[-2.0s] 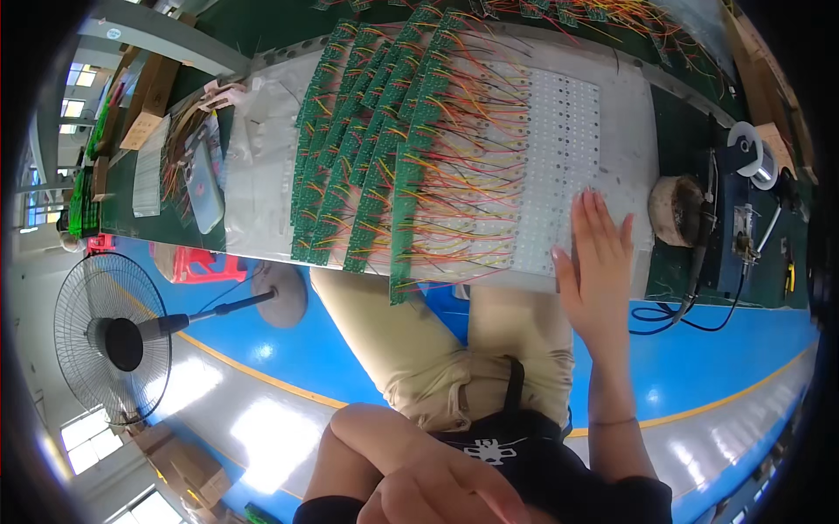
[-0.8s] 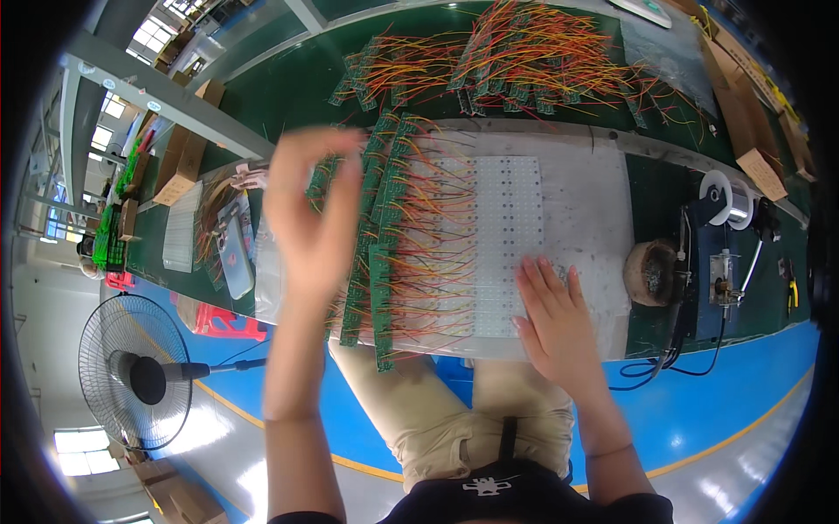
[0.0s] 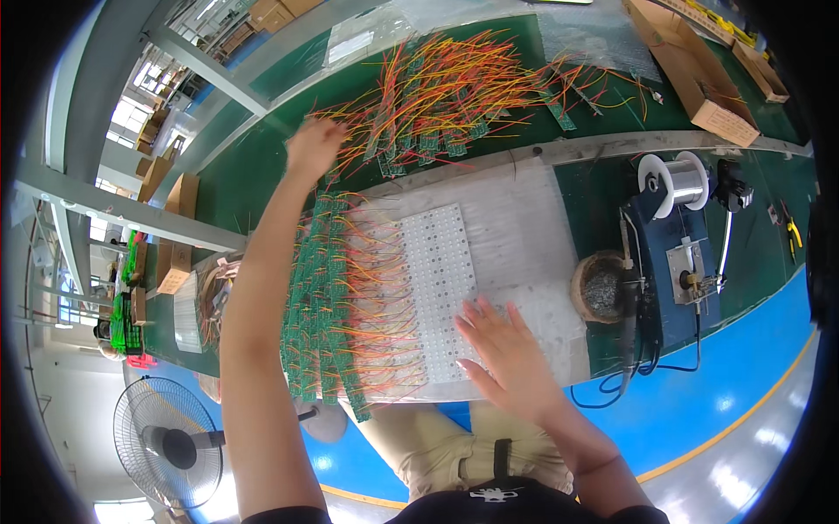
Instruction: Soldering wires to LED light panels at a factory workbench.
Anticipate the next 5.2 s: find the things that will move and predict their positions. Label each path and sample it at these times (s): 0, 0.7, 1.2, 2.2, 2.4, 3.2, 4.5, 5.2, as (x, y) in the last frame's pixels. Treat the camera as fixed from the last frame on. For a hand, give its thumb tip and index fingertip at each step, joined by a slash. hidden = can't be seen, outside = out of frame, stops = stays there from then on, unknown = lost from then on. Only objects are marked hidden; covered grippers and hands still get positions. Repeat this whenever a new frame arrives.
soldering iron with feed tube: (629, 308) (629, 308) (629, 308) (599, 327) (509, 358) (473, 391) (519, 361) (522, 376)
green circuit board strip with wires: (319, 147) (306, 144) (291, 211) (327, 324) stops
left hand: (339, 126)/(331, 136) (360, 108)/(354, 121) (274, 243)/(286, 243) (370, 408)/(359, 390) (467, 418)/(465, 393) (489, 400)/(479, 400) (330, 421)/(317, 402) (331, 414)/(319, 396)

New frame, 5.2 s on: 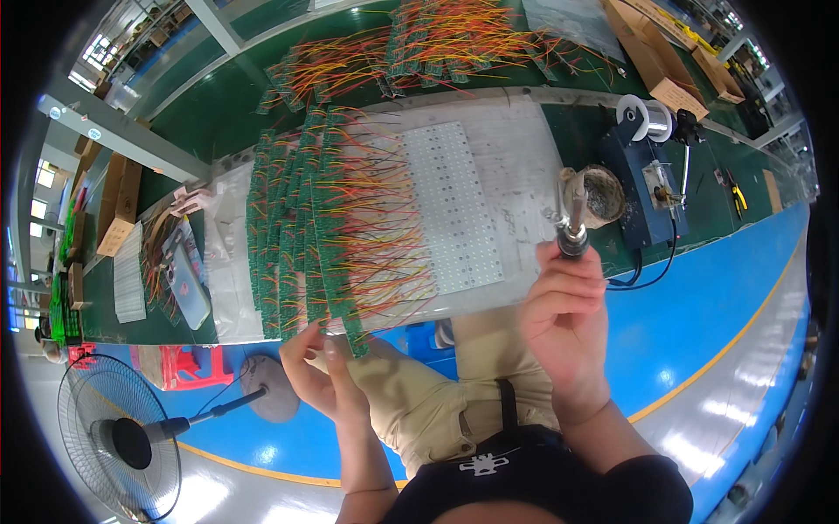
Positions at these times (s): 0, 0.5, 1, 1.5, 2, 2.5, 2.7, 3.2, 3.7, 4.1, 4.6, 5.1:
soldering iron with feed tube: (572, 238) (643, 270) (637, 282) (638, 284) (639, 279) (630, 286) (626, 286) (622, 285) (625, 280) (628, 280) (630, 261) (604, 140)
left hand: (332, 347)/(314, 326) (329, 338)/(314, 321) (344, 338)/(327, 322) (348, 340)/(330, 321) (356, 338)/(337, 318) (360, 336)/(341, 315) (359, 336)/(341, 315) (358, 337)/(346, 315) (365, 339)/(348, 317) (344, 336)/(333, 316) (326, 282)/(317, 286) (316, 286)/(317, 295)
right hand: (580, 234)/(578, 252) (656, 278)/(646, 276) (648, 286)/(641, 290) (649, 293)/(641, 293) (646, 286)/(640, 290) (625, 299)/(631, 300) (623, 299)/(629, 302) (614, 302)/(626, 302) (636, 285)/(629, 286) (642, 290)/(635, 294) (649, 268)/(632, 260) (636, 147)/(611, 158)

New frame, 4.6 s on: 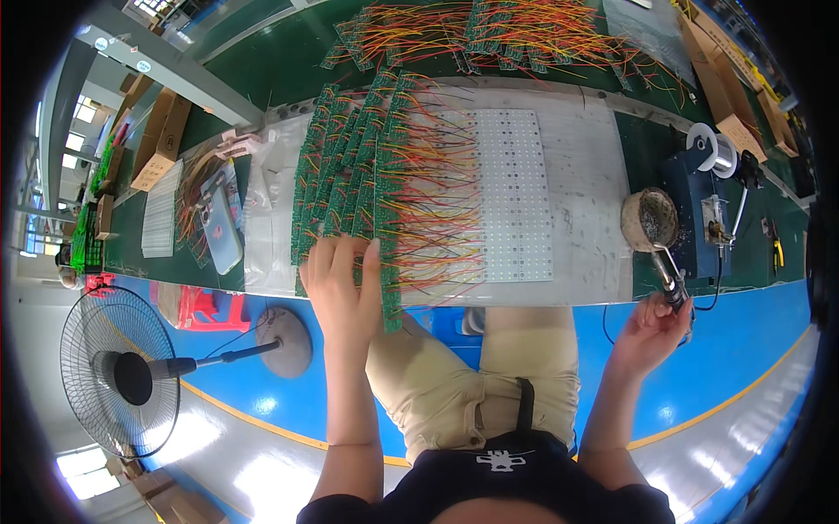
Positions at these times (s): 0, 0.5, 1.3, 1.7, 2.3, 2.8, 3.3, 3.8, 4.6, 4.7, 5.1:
soldering iron with feed tube: (674, 291) (679, 164) (564, 101) (563, 101) (564, 98) (564, 98) (565, 97) (567, 99) (576, 97) stops
green circuit board strip with wires: (387, 207) (387, 207) (420, 218) (419, 222) (418, 225) (418, 222) (420, 220) (371, 202) (414, 168) stops
left hand: (371, 246)/(361, 249) (360, 249)/(360, 259) (412, 257)/(404, 258) (410, 166)/(408, 152) (414, 167)/(410, 154) (425, 155)/(412, 144) (426, 155)/(411, 130) (375, 122)/(372, 103) (413, 110)/(420, 98) stops
right hand: (690, 302)/(676, 290) (708, 179)/(683, 183) (576, 93)/(571, 102) (576, 91)/(575, 101) (573, 90)/(573, 96) (574, 88)/(574, 93) (576, 87)/(574, 93) (580, 90)/(577, 96) (587, 89)/(586, 98) stops

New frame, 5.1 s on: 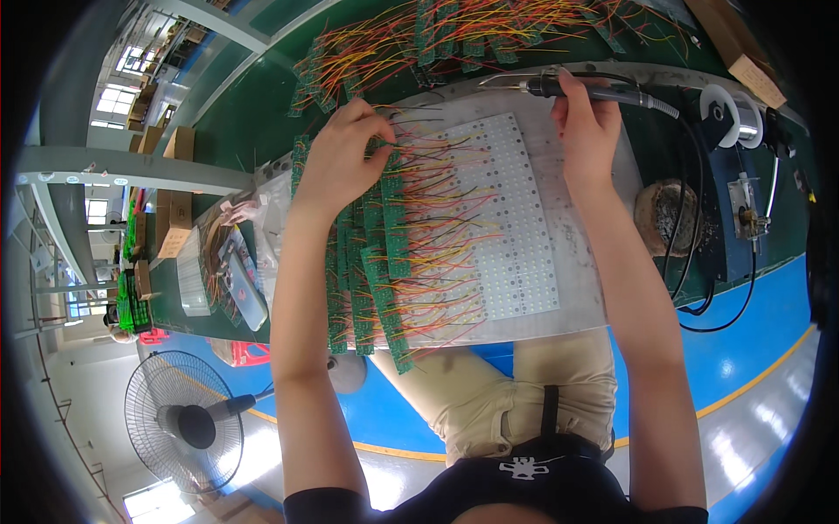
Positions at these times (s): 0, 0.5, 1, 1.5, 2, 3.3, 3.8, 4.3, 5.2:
green circuit board strip with wires: (393, 214) (393, 214) (394, 212) (398, 217) (398, 226) stops
left hand: (383, 147)/(387, 136) (387, 155)/(387, 143) (401, 153)/(399, 143) (417, 156)/(416, 146) (444, 155)/(441, 143) (451, 134)/(440, 131) (453, 122)/(439, 127) (455, 125)/(442, 129) (461, 135)/(451, 132)

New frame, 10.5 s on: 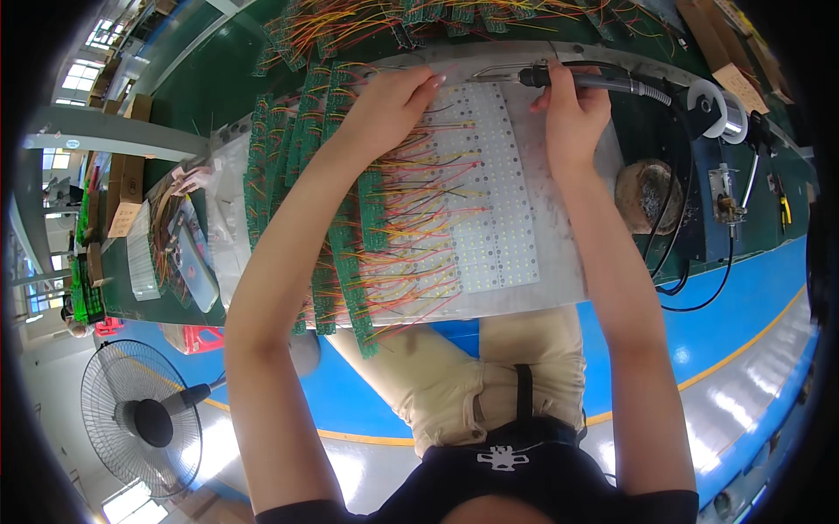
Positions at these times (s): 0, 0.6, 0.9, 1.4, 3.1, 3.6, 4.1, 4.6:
left hand: (440, 86)/(429, 86) (422, 92)/(429, 76) (427, 96)/(428, 89) (432, 85)/(422, 84) (428, 110)/(430, 104) (429, 110)/(431, 104) unknown

